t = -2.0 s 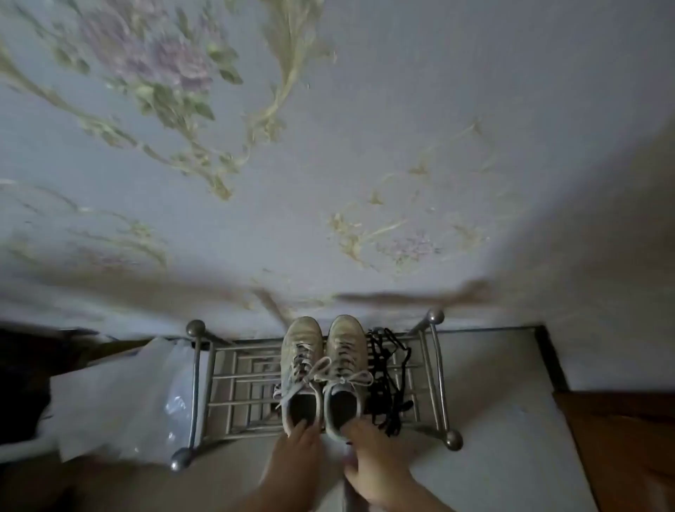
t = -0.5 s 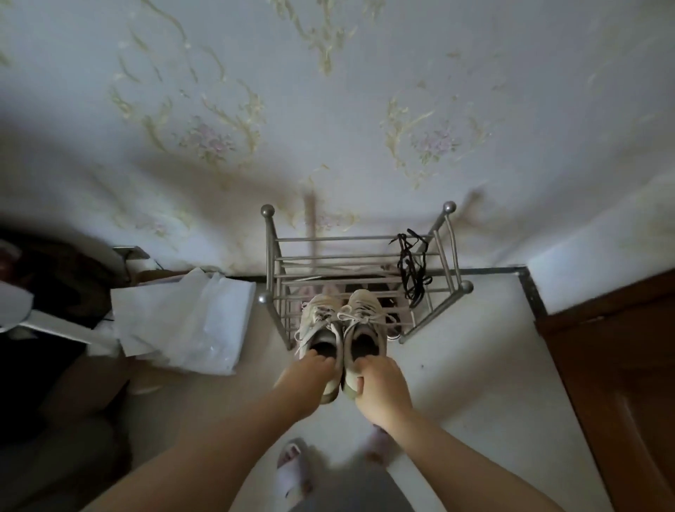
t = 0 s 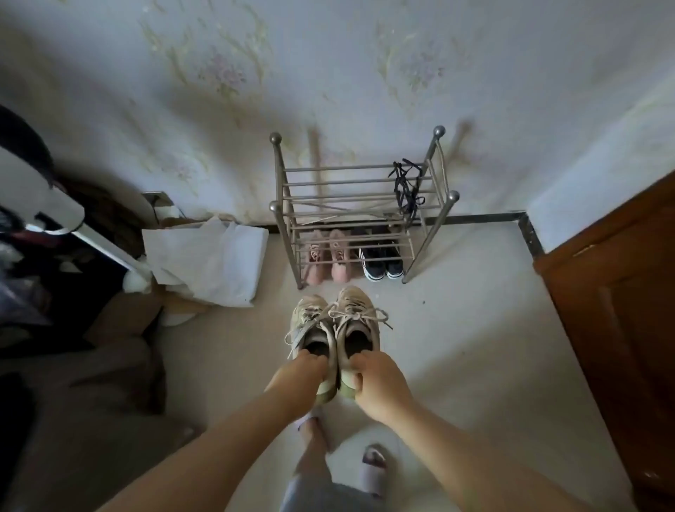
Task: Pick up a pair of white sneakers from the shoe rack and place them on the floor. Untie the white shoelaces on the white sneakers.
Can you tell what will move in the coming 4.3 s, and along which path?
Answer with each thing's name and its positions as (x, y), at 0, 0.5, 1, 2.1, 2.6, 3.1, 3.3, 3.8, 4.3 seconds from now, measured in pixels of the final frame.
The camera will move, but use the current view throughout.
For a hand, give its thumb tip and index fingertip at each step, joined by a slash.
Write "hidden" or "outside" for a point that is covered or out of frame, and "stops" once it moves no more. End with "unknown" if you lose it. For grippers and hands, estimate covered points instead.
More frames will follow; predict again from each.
white sneaker: (313, 343) (263, 498) outside outside stops
white sneaker: (356, 336) (313, 505) outside outside outside stops
white shoelace: (308, 324) (254, 486) outside outside outside outside outside outside outside
left hand: (310, 374)/(321, 367) outside outside outside outside outside outside outside outside
right hand: (361, 377)/(363, 384) outside outside outside outside outside outside outside outside

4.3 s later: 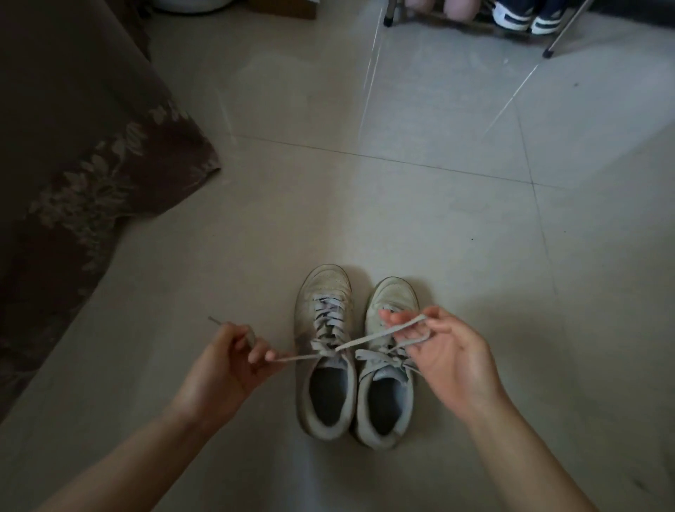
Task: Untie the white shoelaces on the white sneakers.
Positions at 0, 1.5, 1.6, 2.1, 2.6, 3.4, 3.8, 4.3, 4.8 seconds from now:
white shoelace: (329, 344) (335, 354) (337, 357) (338, 362) (337, 356) (320, 365) stops
left hand: (258, 322)/(238, 348) (323, 381)/(323, 374) (332, 371)/(324, 367) (330, 369)/(327, 372) (285, 340)/(276, 354) (306, 383)/(298, 399) (312, 393)/(301, 377) (309, 388)/(304, 376) (314, 386)/(300, 376)
right hand: (424, 330)/(423, 323) (337, 381)/(339, 360) (339, 375)/(341, 362) (352, 371)/(359, 369) (422, 353)/(421, 365) (318, 368)/(315, 363) (329, 372)/(322, 366) (324, 369)/(319, 366) (329, 364)/(313, 349)

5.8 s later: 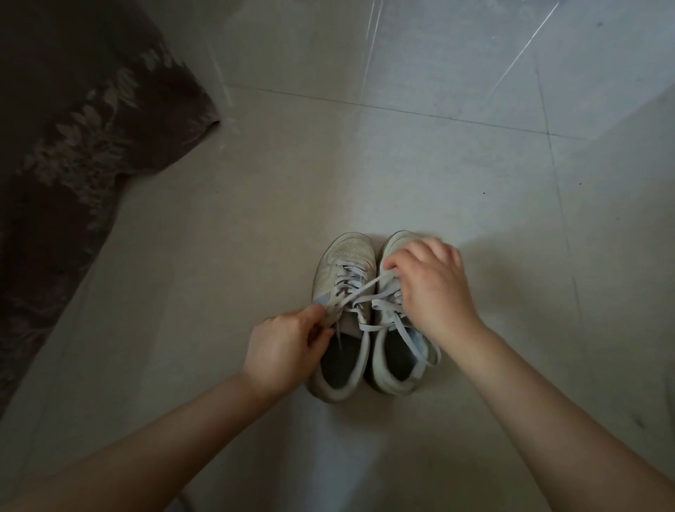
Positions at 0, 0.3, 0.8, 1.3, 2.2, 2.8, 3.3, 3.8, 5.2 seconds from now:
white shoelace: (351, 293) (344, 292) (354, 285) (355, 291) (356, 306) (356, 306) (357, 305) (356, 300) (354, 290)
left hand: (328, 333)/(315, 329) (337, 328)/(324, 323) (342, 322)/(347, 308) (351, 311)/(355, 310) (366, 346)/(351, 329) (367, 348)/(350, 333) (369, 344)/(345, 337) (369, 344)/(343, 337) (342, 332)/(344, 324)
right hand: (402, 273)/(385, 261) (355, 304)/(349, 301) (374, 272)/(364, 253) (370, 328)/(370, 329) (362, 318)/(364, 318) (365, 322)/(360, 305) (380, 312)/(385, 312) (367, 305)/(372, 313) (412, 276)/(408, 273)

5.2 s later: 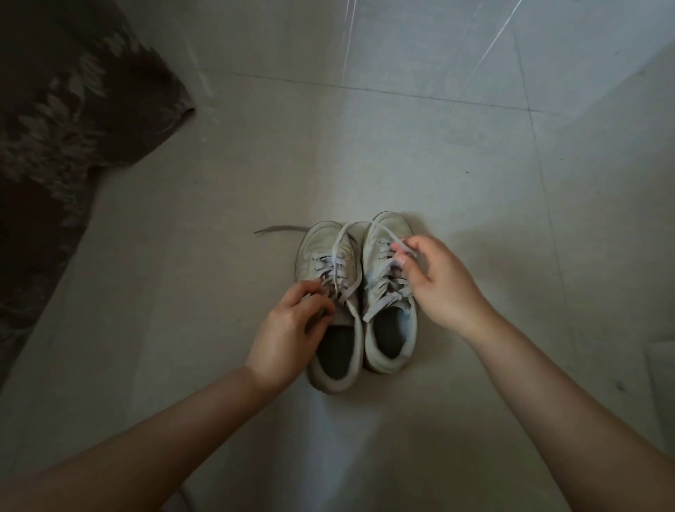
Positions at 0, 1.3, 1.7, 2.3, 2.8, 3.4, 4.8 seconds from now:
white shoelace: (339, 272) (325, 279) (320, 293) (313, 292) (334, 284) (331, 279) (334, 274)
left hand: (328, 316)/(330, 308) (313, 314)/(301, 323) (316, 317)/(304, 323) (315, 315)/(302, 323) (317, 317)/(303, 323) (316, 317)/(303, 322) (340, 312)/(334, 301)
right hand: (395, 256)/(392, 254) (347, 274)/(334, 261) (323, 287)/(314, 283) (316, 290)/(305, 285) (342, 240)/(338, 250) (331, 245)/(331, 247) (348, 297)/(349, 274)

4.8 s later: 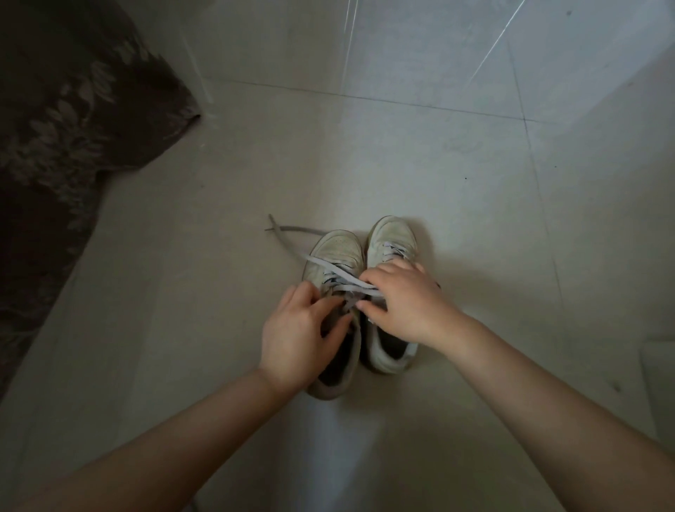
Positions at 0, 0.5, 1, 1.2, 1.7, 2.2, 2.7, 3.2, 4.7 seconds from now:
white sneaker: (391, 295) (391, 295) (391, 295) (391, 295) (435, 268) (440, 272) stops
white shoelace: (340, 277) (334, 274) (328, 285) (331, 288) (334, 282) (340, 284) (350, 288) (354, 287) (358, 278)
left hand: (346, 313)/(340, 303) (367, 308)/(352, 306) (283, 276)/(288, 285) (275, 269)/(256, 260) (361, 331)/(344, 332) (355, 321)/(353, 322) (352, 323)/(344, 335) (354, 322)/(347, 338) (362, 321)/(351, 336)
right hand: (354, 299)/(354, 276) (342, 264)/(331, 238) (349, 301)/(352, 299) (349, 293)/(352, 291) (407, 317)/(408, 307) (355, 306)/(351, 303) (363, 295)/(366, 298) (375, 291)/(375, 296) (407, 282)/(404, 287)

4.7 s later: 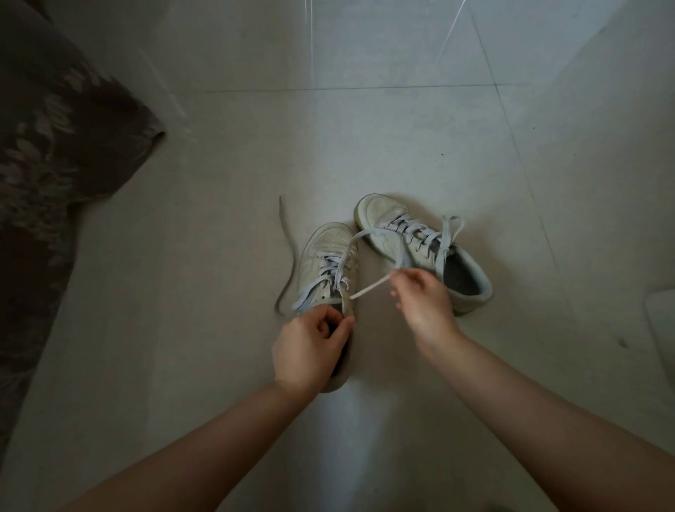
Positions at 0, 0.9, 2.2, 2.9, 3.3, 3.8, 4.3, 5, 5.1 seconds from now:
white sneaker: (326, 301) (326, 302) (324, 306) (327, 309) (325, 308) (324, 309) (334, 311) (343, 311) (344, 311)
white shoelace: (340, 273) (336, 270) (330, 278) (329, 278) (326, 279) (327, 276) (335, 280) (354, 283) (355, 284)
left hand: (350, 316)/(340, 332) (348, 318)/(339, 333) (329, 304)/(312, 327) (333, 301)/(312, 283) (301, 291)/(296, 299) (302, 291)/(298, 298) (311, 295)/(304, 303) (320, 298)/(312, 307) (322, 299)/(320, 300)
right hand: (390, 269)/(388, 275) (383, 267)/(381, 282) (348, 299)/(349, 308) (326, 290)/(321, 259) (343, 291)/(328, 271) (343, 295)/(338, 283) (342, 293)/(348, 291) (419, 225)/(413, 235) (409, 240)/(403, 258)

